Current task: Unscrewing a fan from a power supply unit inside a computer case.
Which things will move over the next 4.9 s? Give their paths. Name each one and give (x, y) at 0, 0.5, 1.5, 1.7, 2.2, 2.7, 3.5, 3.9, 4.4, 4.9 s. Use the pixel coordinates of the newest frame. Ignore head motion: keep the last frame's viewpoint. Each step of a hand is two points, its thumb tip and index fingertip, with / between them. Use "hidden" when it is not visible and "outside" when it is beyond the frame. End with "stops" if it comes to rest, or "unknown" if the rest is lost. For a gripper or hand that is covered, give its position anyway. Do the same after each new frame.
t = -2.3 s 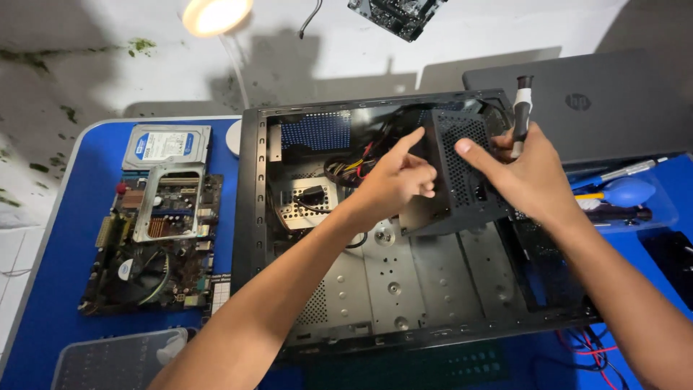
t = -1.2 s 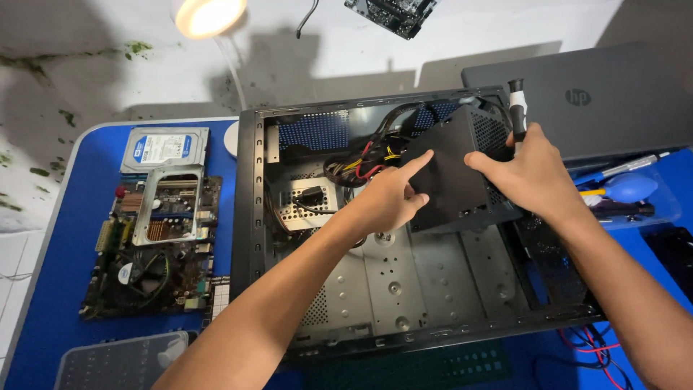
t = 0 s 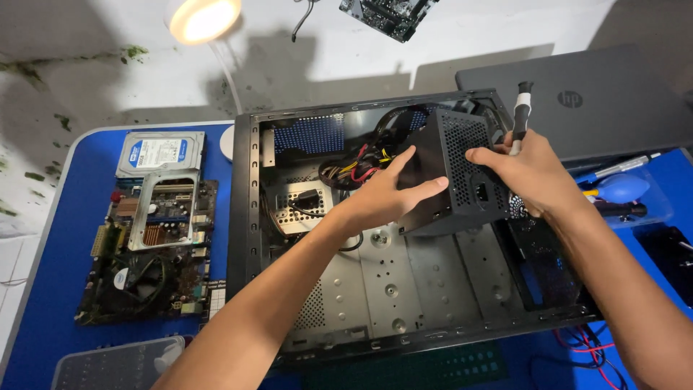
black power supply unit: (449, 171) (438, 174) (389, 174) (394, 168) (393, 155) (390, 156) (396, 150) (394, 150) stops
black and white screwdriver: (521, 118) (513, 121) (490, 135) (488, 136) (488, 137) (458, 140) (460, 120) (475, 119) (496, 107) (509, 105)
left hand: (444, 180)/(411, 146) (436, 164)/(432, 152) (423, 173)/(355, 113) (414, 167)/(351, 108) (385, 150)/(337, 88) (380, 152)/(335, 94) (370, 123)/(339, 110) (381, 92)/(360, 111) (360, 97)/(359, 114) (359, 96)/(365, 115)
right hand: (469, 147)/(515, 157) (469, 141)/(503, 149) (449, 156)/(471, 154) (445, 155)/(468, 160) (443, 128)/(452, 152) (433, 112)/(434, 149) (422, 133)/(425, 136) (414, 129)/(441, 145) (473, 92)/(466, 127) (481, 97)/(474, 125)

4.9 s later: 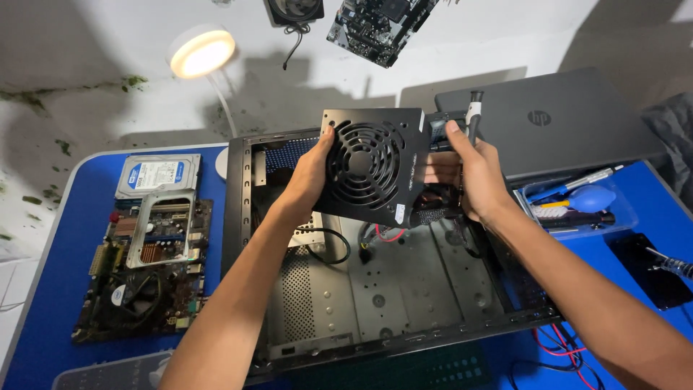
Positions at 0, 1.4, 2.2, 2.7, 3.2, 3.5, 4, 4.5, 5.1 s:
black power supply unit: (368, 167) (384, 169) (390, 169) (384, 171) stops
black and white screwdriver: (473, 126) (449, 133) (444, 133) (441, 133) (439, 134) (436, 135) (439, 134) (436, 135) (432, 134)
left hand: (337, 121)/(346, 136) (342, 130)/(348, 124) (369, 150)/(349, 129) (364, 149)/(343, 130) (355, 148)/(339, 130) (357, 150)/(341, 133) (363, 138)/(341, 137) (384, 142)/(350, 146) (381, 145)/(336, 142)
right hand: (447, 119)/(445, 143) (425, 143)/(416, 161) (427, 139)/(413, 161) (432, 130)/(409, 159) (429, 137)/(412, 160) (421, 154)/(415, 164) (420, 156)/(408, 164) (419, 159)/(406, 168) (411, 151)/(398, 163)

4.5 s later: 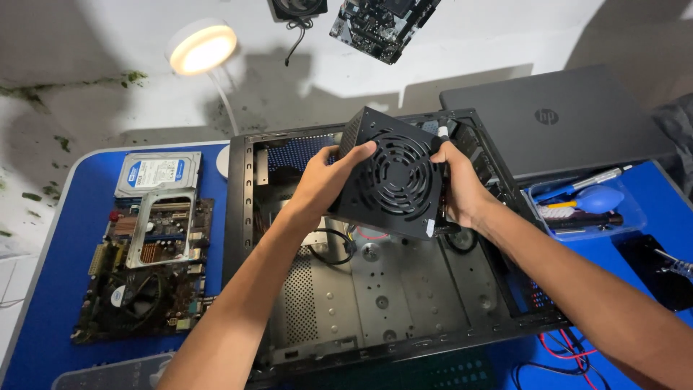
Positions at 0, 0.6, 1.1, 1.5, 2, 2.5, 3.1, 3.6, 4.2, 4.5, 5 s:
black power supply unit: (390, 172) (387, 172) (383, 173) (381, 173) (382, 180) (388, 183) (391, 187) (390, 189) (400, 193) stops
black and white screwdriver: (443, 135) (439, 134) (451, 142) (453, 142) (448, 147) (453, 142) (449, 144) (452, 145) (455, 141) (458, 138) (461, 139)
left hand: (390, 143)/(355, 146) (387, 146)/(339, 142) (386, 156)/(332, 134) (392, 162)/(335, 132) (398, 172)/(342, 140) (410, 179)/(351, 143) (409, 166)/(362, 149) (398, 166)/(360, 152) (410, 169)/(370, 152) (406, 162)/(377, 152) (404, 161)/(376, 153)
right hand: (425, 160)/(411, 169) (417, 152)/(403, 164) (418, 161)/(417, 166) (418, 164)/(421, 165) (418, 171)/(424, 171) (420, 147)/(429, 156) (408, 143)/(420, 160) (411, 145)/(436, 156) (430, 182)/(438, 169) (430, 180)/(444, 158) (434, 173)/(445, 162)

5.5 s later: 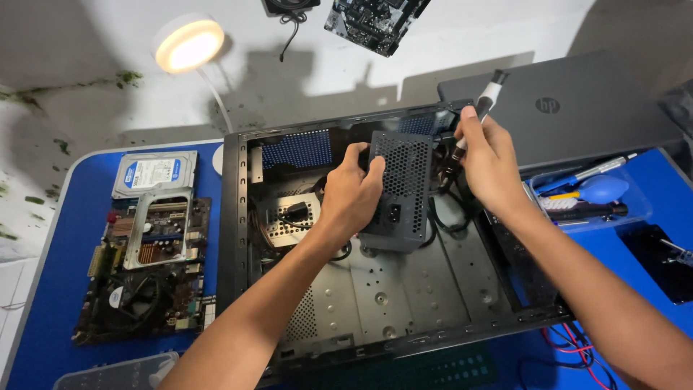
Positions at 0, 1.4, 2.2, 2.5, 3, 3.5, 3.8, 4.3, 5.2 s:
black and white screwdriver: (480, 112) (430, 150) (413, 152) (404, 148) (415, 151) (409, 145) (411, 137) (422, 159) (397, 163)
left hand: (384, 160)/(370, 150) (382, 162)/(375, 140) (384, 166)/(400, 159) stops
right hand: (469, 113)/(453, 144) (400, 158)/(407, 174) (393, 186)/(411, 173) (407, 181)/(409, 178) (404, 185)/(417, 178) (402, 176)/(411, 183) (407, 172)/(390, 178) (401, 188)/(412, 178) (390, 193)/(405, 187)

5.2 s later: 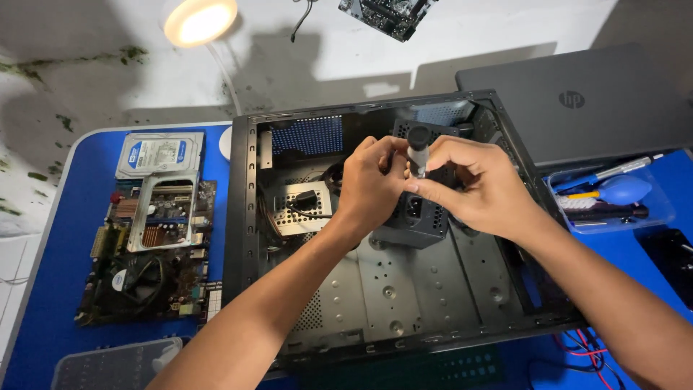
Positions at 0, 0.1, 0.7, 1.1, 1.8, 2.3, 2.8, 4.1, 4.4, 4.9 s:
black and white screwdriver: (418, 154) (421, 146) (447, 137) (448, 139) (454, 145) (459, 142) (462, 144) (461, 143) (462, 142) (468, 145)
left hand: (399, 156)/(412, 149) (401, 157)/(413, 150) (411, 176)/(425, 166) (427, 187)/(429, 174) (428, 196)/(431, 179) (433, 197)/(437, 182) (438, 193)/(439, 180) (436, 194)/(436, 182) (436, 190)/(433, 201) (438, 194)/(445, 191)
right hand: (408, 186)/(425, 180) (412, 182)/(423, 181) (424, 173)/(428, 169) (423, 175)/(443, 175) (429, 175)/(444, 169) (431, 176)/(441, 170) (438, 178)/(444, 170) (433, 172)/(457, 168) (432, 178)/(454, 176) (445, 172)/(443, 173)

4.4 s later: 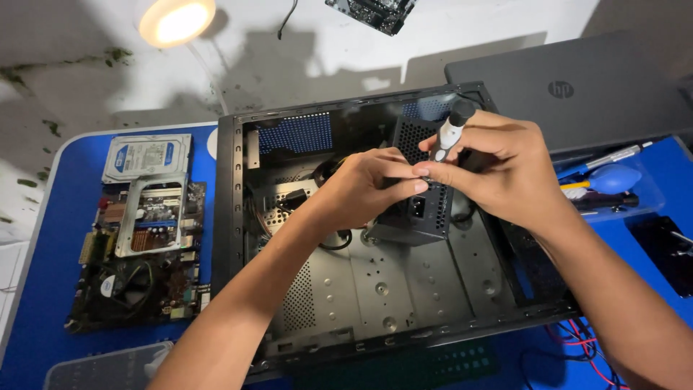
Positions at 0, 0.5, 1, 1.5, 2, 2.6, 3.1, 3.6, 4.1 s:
left hand: (424, 184)/(422, 196) (427, 188)/(433, 185) (430, 187)/(422, 192) (424, 185)/(428, 198) (426, 188)/(428, 184) (428, 191)/(432, 183) (429, 189)/(418, 191) (430, 188)/(414, 187) (426, 188)/(424, 185)
right hand: (419, 172)/(441, 169) (432, 166)/(430, 167) (423, 157)/(447, 159) (427, 170)/(441, 170) (431, 165)/(437, 178) (425, 174)/(451, 173) (432, 172)/(423, 167) (426, 166)/(451, 162) (435, 168)/(433, 160)

